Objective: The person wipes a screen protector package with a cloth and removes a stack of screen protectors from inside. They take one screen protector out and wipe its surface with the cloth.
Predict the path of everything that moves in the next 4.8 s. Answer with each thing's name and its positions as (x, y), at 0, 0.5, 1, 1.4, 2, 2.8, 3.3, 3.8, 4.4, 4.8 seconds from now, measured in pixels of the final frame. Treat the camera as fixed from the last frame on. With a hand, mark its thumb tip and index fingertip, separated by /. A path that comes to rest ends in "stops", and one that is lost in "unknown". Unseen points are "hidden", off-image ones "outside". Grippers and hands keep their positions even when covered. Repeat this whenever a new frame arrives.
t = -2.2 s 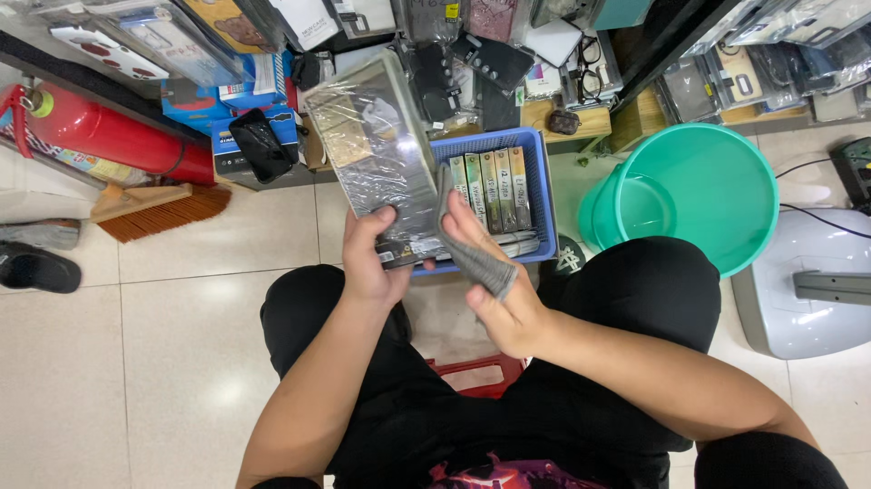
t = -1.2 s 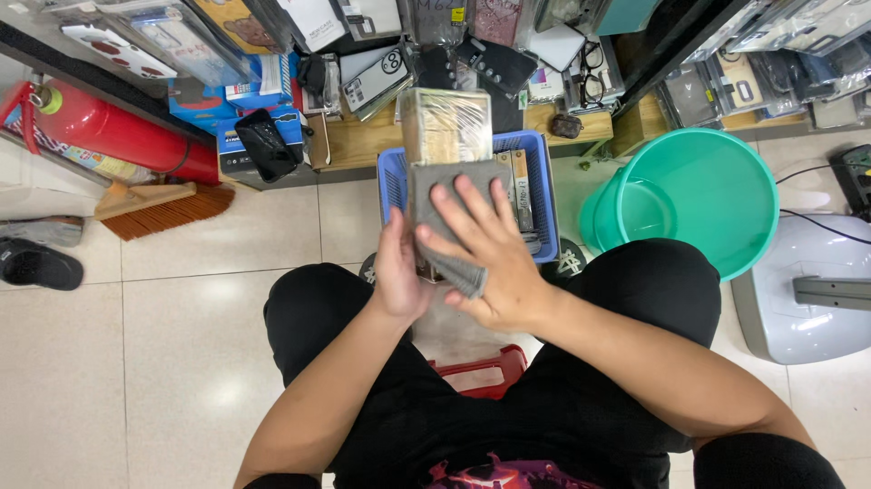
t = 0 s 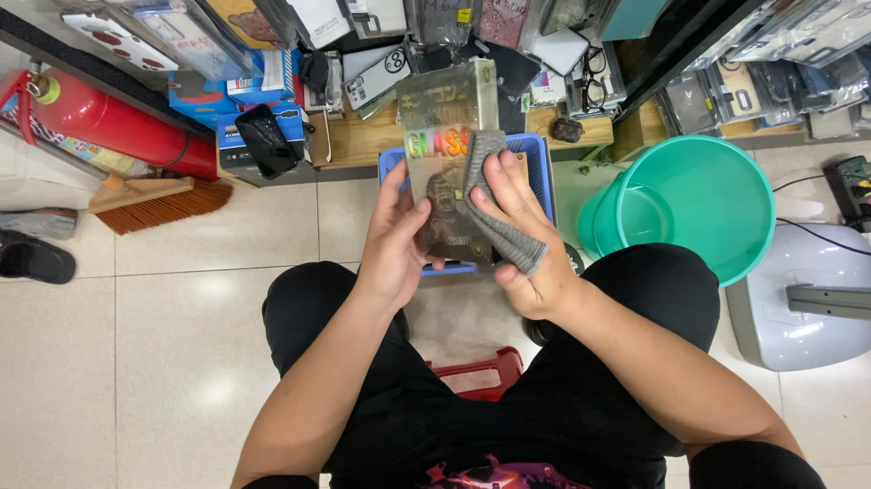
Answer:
gray cloth: (493, 204) (516, 214) (513, 195) (494, 221) (475, 170) (530, 184) (469, 179) (460, 267) (460, 287) (472, 284)
holographic screen protector package: (449, 160) (395, 132) (441, 155) (374, 122) (465, 174) (412, 143) (454, 235) (328, 169) (342, 200) (378, 253)
left hand: (425, 199)/(413, 157) (374, 177)/(368, 153) (425, 201)/(411, 166) (390, 183)/(352, 143) (453, 260)/(453, 178) (416, 195)/(388, 147) (440, 205)/(461, 175) (266, 159)/(314, 133) (364, 251)/(329, 194) (383, 262)/(344, 201)
right hand: (501, 277)/(472, 191) (550, 187)/(516, 154) (520, 214)/(502, 147) (518, 180)/(508, 198) (455, 256)/(435, 182) (587, 163)/(562, 159) (459, 265)/(437, 186) (473, 251)/(424, 269) (492, 246)/(455, 232) (502, 234)/(449, 214)

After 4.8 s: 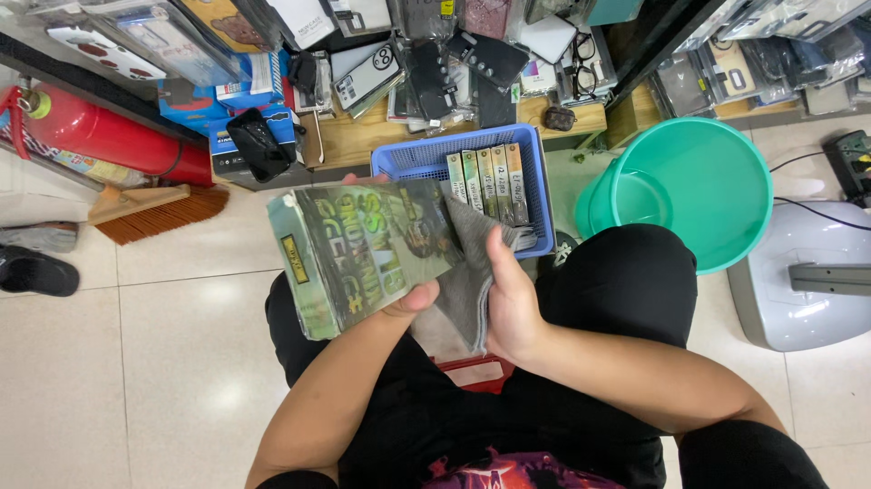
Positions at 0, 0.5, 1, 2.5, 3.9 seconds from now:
gray cloth: (463, 278) (456, 285) (507, 218) (689, 268) (649, 228)
holographic screen protector package: (367, 251) (331, 241) (388, 223) (347, 173) (371, 233)
blue plastic basket: (463, 194) (463, 194) (463, 194) (463, 194) (433, 195)
left hand: (373, 261)/(331, 201) (371, 257)/(325, 192) (417, 285)/(368, 214) (330, 153)/(333, 142) (379, 205)/(361, 212)
right hand: (487, 227)/(436, 210) (486, 230)/(439, 220) (575, 155)/(501, 152) (724, 270)/(725, 260) (482, 182)/(505, 165)

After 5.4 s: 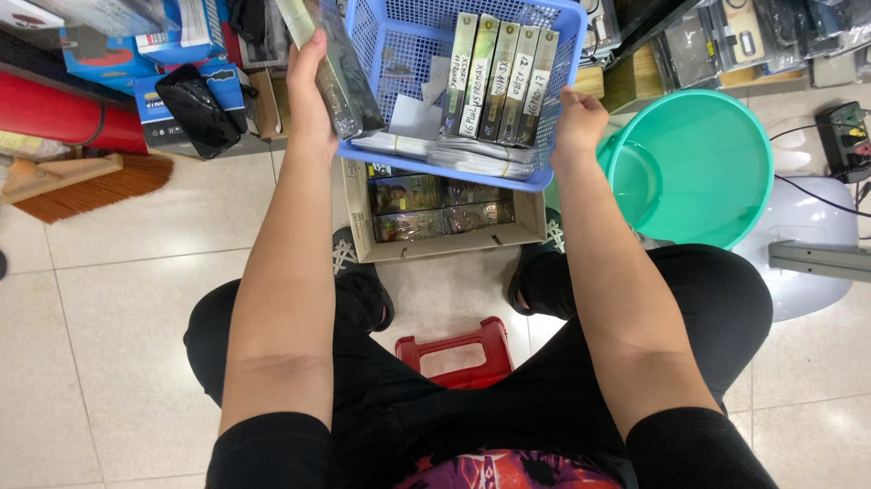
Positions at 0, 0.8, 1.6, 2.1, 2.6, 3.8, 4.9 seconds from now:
holographic screen protector package: (333, 65) (440, 210) (421, 213) (405, 197) (405, 197) hidden hidden
holographic screen protector package: (459, 75) (459, 75) (459, 75) (459, 75) (459, 75) (459, 75) (427, 165)
blue plastic basket: (460, 82) (451, 87) (451, 89) (454, 85) (462, 87) (443, 185) (453, 187)
left hand: (320, 37)/(329, 35) (420, 218)/(425, 216) (419, 230)/(421, 201) (439, 217)/(442, 212) (378, 109)/(350, 110) (393, 201)/(368, 222) (440, 193)/(436, 194)
right hand: (566, 87)/(569, 101) (565, 91)/(571, 112) (568, 90)/(570, 106) (564, 93)/(565, 103) (562, 98)/(560, 105) (527, 175)/(529, 177) (690, 188)/(711, 181)

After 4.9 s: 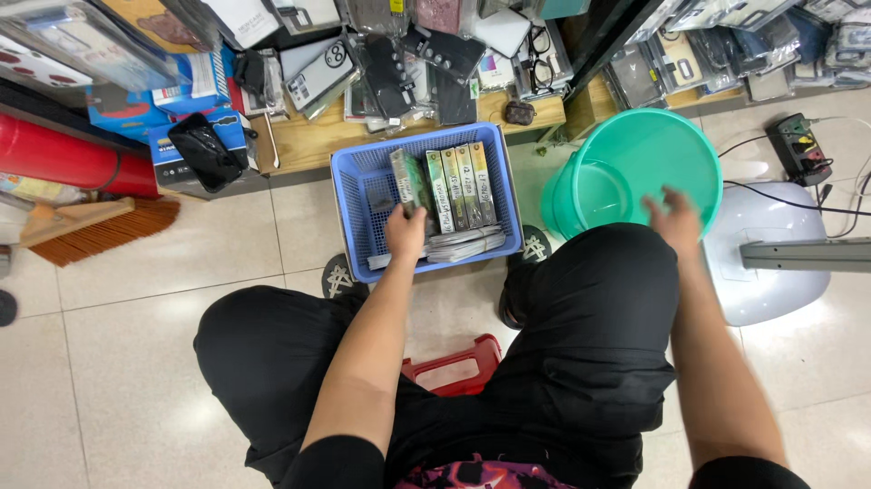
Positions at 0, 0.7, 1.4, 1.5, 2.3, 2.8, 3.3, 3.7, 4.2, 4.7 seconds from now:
gray cloth: hidden (643, 259) (698, 204) (648, 163) (351, 134) (370, 203) (389, 80) (438, 108) (350, 156) (394, 62)
holographic screen protector package: (410, 187) (311, 153) (375, 208) (369, 174) (365, 107) (380, 146) (429, 205) (362, 150) (379, 150) (428, 197)
left hand: (422, 211)/(419, 213) (341, 204)/(327, 157) (358, 234)/(377, 196) (353, 214)/(366, 173) (314, 94)/(363, 80) (323, 127)/(397, 124) (399, 163)/(417, 129) (294, 118)/(364, 100) (330, 138)/(397, 128) (395, 166)/(429, 146)
right hand: (647, 195)/(665, 189) (634, 265)/(655, 284) (698, 191)/(715, 200) (665, 177)/(667, 147) (384, 208)/(390, 187) (368, 294)/(334, 215) (418, 167)/(404, 62) (445, 133)/(448, 95) (375, 237)/(350, 155) (437, 111)/(421, 41)

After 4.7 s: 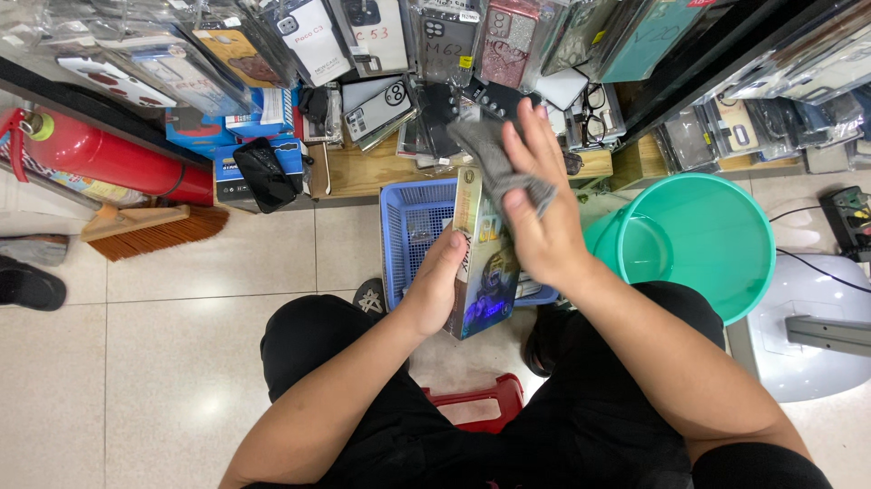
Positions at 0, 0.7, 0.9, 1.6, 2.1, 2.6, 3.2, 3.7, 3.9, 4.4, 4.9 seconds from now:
gray cloth: (495, 163) (435, 245) (471, 195) (538, 196) (497, 212) (536, 203) (506, 214) (555, 178) (549, 193) (525, 227) (554, 206)
holographic screen protector package: (483, 254) (423, 194) (452, 240) (434, 214) (461, 257) (440, 213) (450, 228) (472, 217) (469, 218) (476, 249) (489, 224)
left hand: (462, 230)/(492, 208) (378, 191)/(436, 196) (438, 218)/(469, 237) (410, 214)/(424, 175) (461, 212)/(476, 192) (423, 194)/(438, 181) (443, 215)/(420, 172) (469, 238)/(444, 196) (471, 235)/(453, 201) (476, 243)/(475, 218) (472, 237)/(464, 219)
right hand: (514, 190)/(505, 123) (430, 324)/(403, 250) (453, 264)/(440, 189) (568, 207)/(515, 142) (510, 287)/(475, 215) (542, 213)/(500, 178) (509, 261)/(492, 189) (600, 167)/(552, 134) (580, 252)/(528, 167) (539, 300)/(495, 207) (581, 173)/(515, 151)

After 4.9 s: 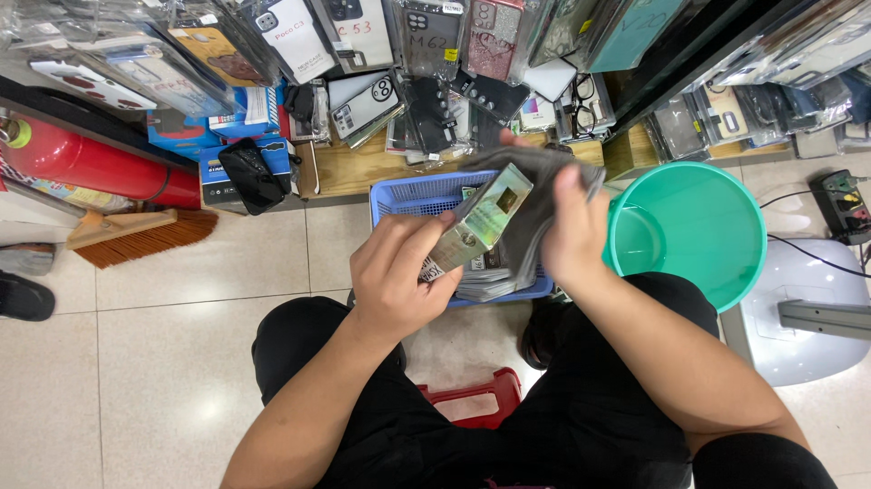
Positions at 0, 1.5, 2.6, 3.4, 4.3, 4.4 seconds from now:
gray cloth: (542, 204) (416, 274) (415, 347) (494, 219) (456, 242) (460, 235)
holographic screen protector package: (476, 224) (405, 218) (383, 241) (444, 285) (448, 301) (448, 300)
left hand: (460, 237)/(451, 220) (357, 192)/(412, 194) (324, 186)/(366, 179) (418, 200)/(424, 193) (421, 211)/(424, 198) (424, 213)/(429, 200)
right hand: (567, 170)/(501, 149) (401, 349)/(374, 294) (468, 437)/(400, 373) (520, 217)/(476, 181) (465, 290)/(440, 223) (467, 277)/(444, 212)

